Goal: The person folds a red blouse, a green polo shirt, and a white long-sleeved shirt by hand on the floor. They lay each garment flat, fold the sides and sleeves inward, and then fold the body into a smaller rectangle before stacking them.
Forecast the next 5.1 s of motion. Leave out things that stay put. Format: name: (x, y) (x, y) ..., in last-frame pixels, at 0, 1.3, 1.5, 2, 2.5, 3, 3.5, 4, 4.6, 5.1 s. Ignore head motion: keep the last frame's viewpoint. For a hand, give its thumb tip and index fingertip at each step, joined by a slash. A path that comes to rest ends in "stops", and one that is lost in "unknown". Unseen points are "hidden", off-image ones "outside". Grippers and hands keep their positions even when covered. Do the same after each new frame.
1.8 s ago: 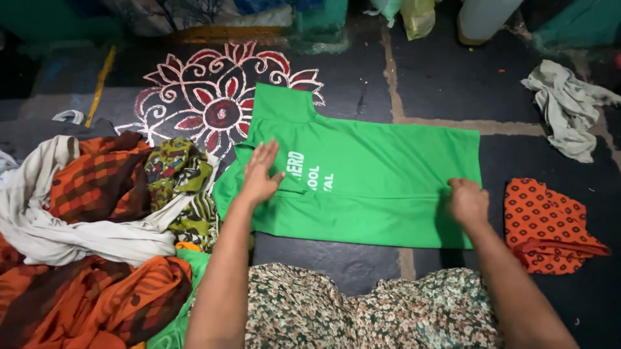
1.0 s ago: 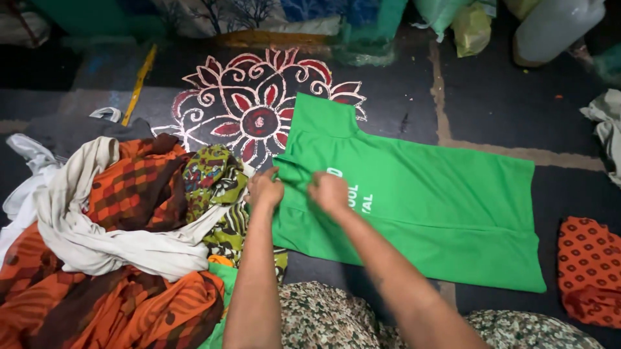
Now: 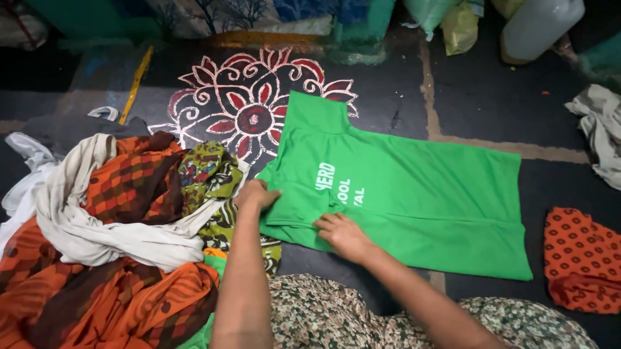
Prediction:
green polo shirt: (388, 199) (379, 197) (377, 197) (387, 201) (389, 215) (393, 214) (397, 218) (393, 213) stops
left hand: (281, 186)/(267, 190) (304, 129)/(283, 111) (309, 112)/(278, 93) (311, 125)/(311, 111) (268, 211)/(263, 202) (281, 178)/(275, 167) (277, 174)/(283, 158) (281, 190)/(270, 177) (269, 205)/(268, 189) (288, 196)/(281, 173)
right hand: (333, 239)/(324, 234) (492, 164)/(505, 146) (490, 163)/(497, 134) (505, 187)/(506, 165) (523, 229)/(515, 219) (433, 218)/(435, 213) (325, 190)/(331, 187) (444, 204)/(450, 197) (518, 212)/(538, 209) (503, 221)/(543, 216)

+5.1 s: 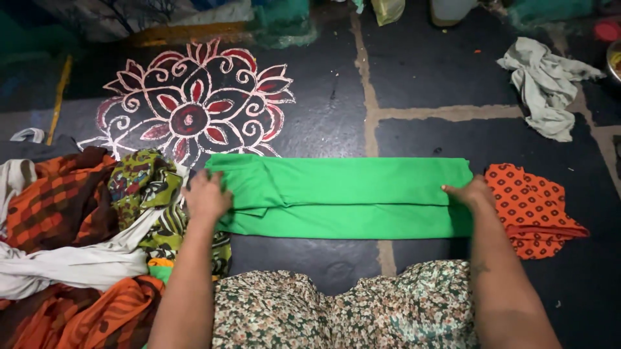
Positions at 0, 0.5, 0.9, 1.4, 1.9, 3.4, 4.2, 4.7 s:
green polo shirt: (340, 197) (334, 196) (298, 193) (296, 196) (298, 198) (321, 195) (289, 197) (286, 195)
left hand: (230, 195)/(220, 173) (309, 222)/(300, 190) (318, 193)/(321, 194) (332, 206)/(308, 188) (324, 203)/(317, 202) (347, 239)/(345, 207) (233, 181)/(239, 187) (290, 205)/(280, 179)
right hand: (442, 188)/(478, 178) (445, 188)/(451, 176) (356, 187)/(364, 166) (375, 196)/(386, 177) (354, 205)/(370, 179) (404, 186)/(413, 180) (250, 203)/(256, 182) (288, 205)/(286, 182)

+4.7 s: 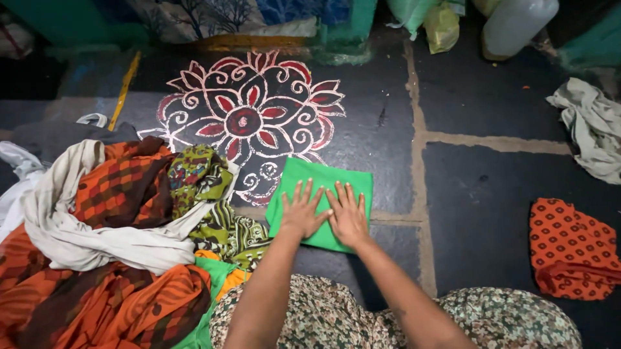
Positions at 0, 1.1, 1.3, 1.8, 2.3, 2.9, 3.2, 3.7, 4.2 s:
green polo shirt: (323, 202) (351, 174) (388, 155) (383, 222) (378, 229) (379, 246) stops
left hand: (331, 212)/(323, 185) (325, 201)/(306, 176) (322, 205)/(307, 180) (339, 228)/(333, 197) (339, 251)/(344, 227) (358, 195)/(355, 189) (360, 194)/(361, 188) (339, 196)/(341, 183) (354, 204)/(354, 192)
right hand: (329, 212)/(330, 189) (359, 168)/(362, 156) (376, 196)/(372, 178) (396, 245)/(399, 228) (393, 251)/(394, 231) (393, 201)/(408, 198) (419, 196)/(417, 194) (421, 200)/(420, 193) (419, 210)/(414, 198)

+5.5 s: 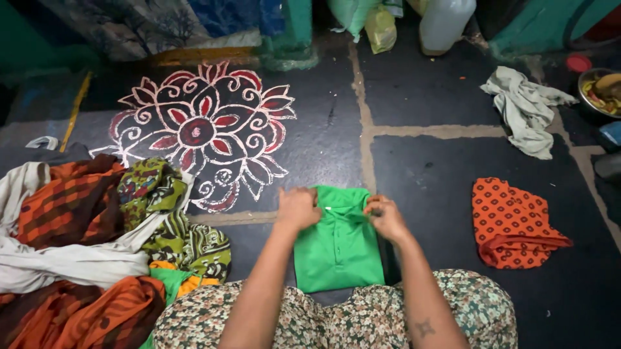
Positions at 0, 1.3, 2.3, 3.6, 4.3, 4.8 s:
left hand: (317, 208)/(316, 203) (355, 210)/(351, 201) (342, 221)/(342, 213) (315, 201)/(301, 204) (303, 209)/(311, 193) (312, 209)/(308, 198)
right hand: (369, 216)/(368, 212) (371, 210)/(377, 203) (360, 208)/(370, 200) (319, 235)/(314, 226) (356, 212)/(346, 210) (351, 232)/(352, 227)

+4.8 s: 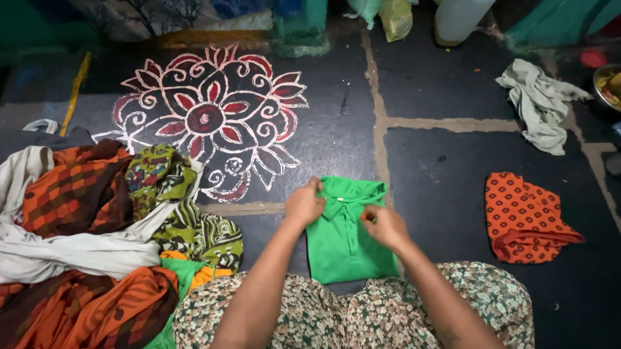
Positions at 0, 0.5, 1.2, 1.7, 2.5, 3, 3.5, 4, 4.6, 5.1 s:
left hand: (323, 199)/(319, 189) (335, 231)/(332, 228) (340, 225)/(340, 226) (337, 224)/(339, 225) (339, 223)/(340, 218) (342, 221)/(340, 218) (339, 223)/(339, 215) (341, 222)/(338, 214) (338, 224)/(332, 211) (338, 222)/(332, 216)
right hand: (362, 223)/(362, 218) (340, 230)/(354, 226) (348, 224)/(349, 224) (346, 224)/(347, 224) (346, 223)/(346, 223) (344, 225)/(347, 223) (347, 224)/(347, 222) (347, 223)/(346, 223) (346, 225)/(345, 222) (350, 222)/(349, 220)

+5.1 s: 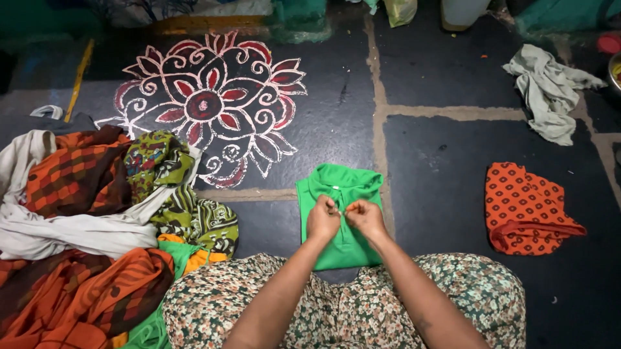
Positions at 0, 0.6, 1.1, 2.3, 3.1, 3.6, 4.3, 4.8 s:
green polo shirt: (341, 216) (349, 219) (353, 217) (349, 219) (344, 208) (423, 179) (537, 208) (523, 196)
left hand: (337, 211)/(331, 205) (352, 218)/(356, 206) (344, 192)/(340, 182) (327, 184)/(316, 166) (332, 226)/(304, 207) (415, 198)/(400, 171) (460, 223)/(455, 199) (352, 204)/(343, 184)
right hand: (349, 212)/(348, 210) (368, 180)/(367, 172) (376, 159)/(373, 161) (374, 176)/(384, 156) (359, 216)/(373, 205) (451, 185)/(458, 168) (501, 212)/(533, 197) (485, 207)/(512, 179)

